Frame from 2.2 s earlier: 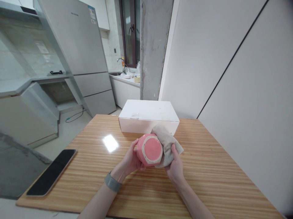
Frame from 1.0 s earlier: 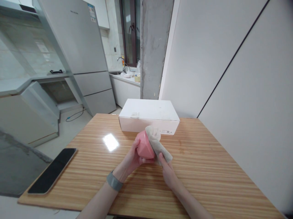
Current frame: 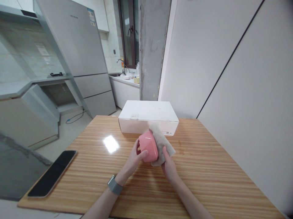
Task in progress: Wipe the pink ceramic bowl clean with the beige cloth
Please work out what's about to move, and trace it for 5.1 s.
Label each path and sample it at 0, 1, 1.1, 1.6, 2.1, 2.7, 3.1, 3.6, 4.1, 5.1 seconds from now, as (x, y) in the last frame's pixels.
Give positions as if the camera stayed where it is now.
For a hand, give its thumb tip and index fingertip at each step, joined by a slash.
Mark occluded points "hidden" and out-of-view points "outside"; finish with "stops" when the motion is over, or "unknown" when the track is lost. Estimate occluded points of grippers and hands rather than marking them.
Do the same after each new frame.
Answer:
pink ceramic bowl: (148, 147) (145, 145) (145, 144) (146, 146) (148, 148) (151, 150) (173, 144) (184, 143) (185, 143) (187, 145)
beige cloth: (162, 145) (161, 146) (163, 146) (200, 192) (211, 196) stops
right hand: (163, 146)/(156, 141) (168, 141)/(157, 139) (171, 140)/(161, 138) (194, 171)/(192, 168) (201, 159)/(203, 151) (156, 147)/(158, 143) (182, 142)/(181, 141) (192, 141)/(191, 142) (194, 140)/(193, 146) (170, 153)/(168, 156)

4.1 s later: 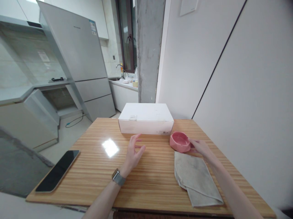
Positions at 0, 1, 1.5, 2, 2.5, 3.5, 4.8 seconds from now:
left hand: (144, 145)/(142, 135) (145, 150)/(147, 152) (147, 171)/(149, 176) stops
right hand: (187, 138)/(187, 143) (165, 148)/(164, 151) (147, 172)/(146, 177) stops

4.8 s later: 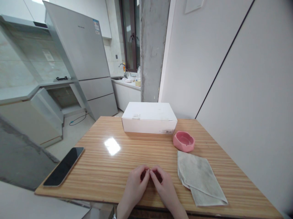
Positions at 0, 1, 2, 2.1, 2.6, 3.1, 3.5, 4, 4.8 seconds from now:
pink ceramic bowl: (184, 141) (184, 141) (169, 139) (154, 139) (105, 140) (104, 137) (107, 137) stops
beige cloth: (200, 178) (200, 178) (200, 178) (200, 178) (200, 178) (200, 178) (200, 178) (200, 178) (129, 174)
left hand: (149, 170)/(153, 174) (147, 169)/(149, 169) (145, 169)/(149, 169) (143, 169)/(147, 169) (132, 170)/(136, 169) (132, 168)/(136, 169) (131, 170)/(134, 168) (136, 168)/(138, 166) (125, 159)/(123, 155)
right hand: (150, 171)/(148, 176) (180, 144)/(183, 139) (164, 140)/(171, 130) (150, 142)/(157, 129) (99, 147)/(108, 129) (98, 142)/(107, 127) (112, 136)/(114, 128) (202, 166)/(202, 160) (168, 166)/(168, 160)

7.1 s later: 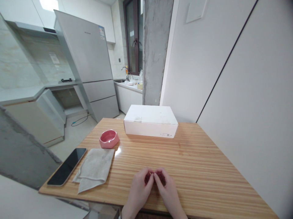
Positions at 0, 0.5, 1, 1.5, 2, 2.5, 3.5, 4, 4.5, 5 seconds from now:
pink ceramic bowl: (109, 139) (109, 139) (109, 139) (109, 139) (109, 139) (109, 139) (138, 141) (153, 142) stops
left hand: (153, 174)/(156, 177) (153, 174)/(157, 177) (153, 175)/(156, 177) (153, 174)/(157, 177) (153, 174)/(157, 176) (111, 137)/(102, 130) unknown
right hand: (154, 174)/(153, 177) (154, 173)/(153, 177) (154, 174)/(153, 176) (154, 174)/(153, 177) (154, 174)/(153, 176) (162, 173)/(161, 173) (166, 172)/(165, 171) stops

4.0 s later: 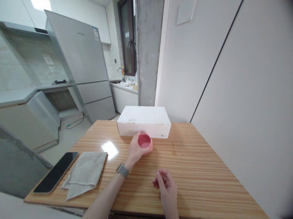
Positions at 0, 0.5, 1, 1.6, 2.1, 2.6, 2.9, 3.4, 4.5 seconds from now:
beige cloth: (86, 173) (86, 173) (86, 173) (86, 169) (112, 164) (146, 173) (153, 173) (169, 163) (150, 137)
left hand: (150, 147)/(141, 131) (150, 146)/(144, 132) (142, 148)/(135, 134) (99, 172)/(97, 168) (116, 168)/(119, 169) (159, 190)/(161, 182) (158, 187)/(161, 182) (145, 154)/(137, 134) (146, 149)/(141, 133)
right hand: (157, 173)/(156, 173) (157, 173)/(156, 173) (157, 174)/(157, 173) (157, 173)/(157, 173) (147, 173)/(144, 171) (156, 170)/(151, 173) (162, 166)/(156, 166) (177, 159)/(173, 155) (150, 144)/(150, 135)

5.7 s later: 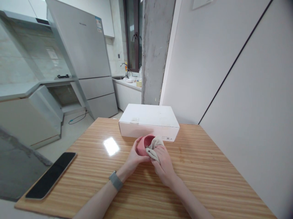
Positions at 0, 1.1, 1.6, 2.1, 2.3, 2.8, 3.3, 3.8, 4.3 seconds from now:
pink ceramic bowl: (146, 147) (147, 149) (150, 146) (148, 148) (148, 148) (152, 145) (152, 147) stops
beige cloth: (155, 148) (152, 154) (152, 157) (150, 156) (149, 156) (153, 154) (150, 156) (150, 157) (153, 157)
left hand: (152, 158)/(144, 138) (140, 141)/(150, 144) (145, 146)/(152, 144) (139, 142)/(148, 145) (139, 142)/(148, 145) (145, 147)/(151, 142) (141, 144)/(148, 147) (141, 144)/(152, 147) (145, 147)/(151, 144)
right hand: (152, 157)/(149, 159) (145, 163)/(143, 163) (147, 158)/(145, 153) (144, 165)/(141, 161) (144, 165)/(141, 161) (146, 158)/(144, 152) (144, 161)/(143, 158) (147, 161)/(146, 163) (153, 156)/(149, 157)

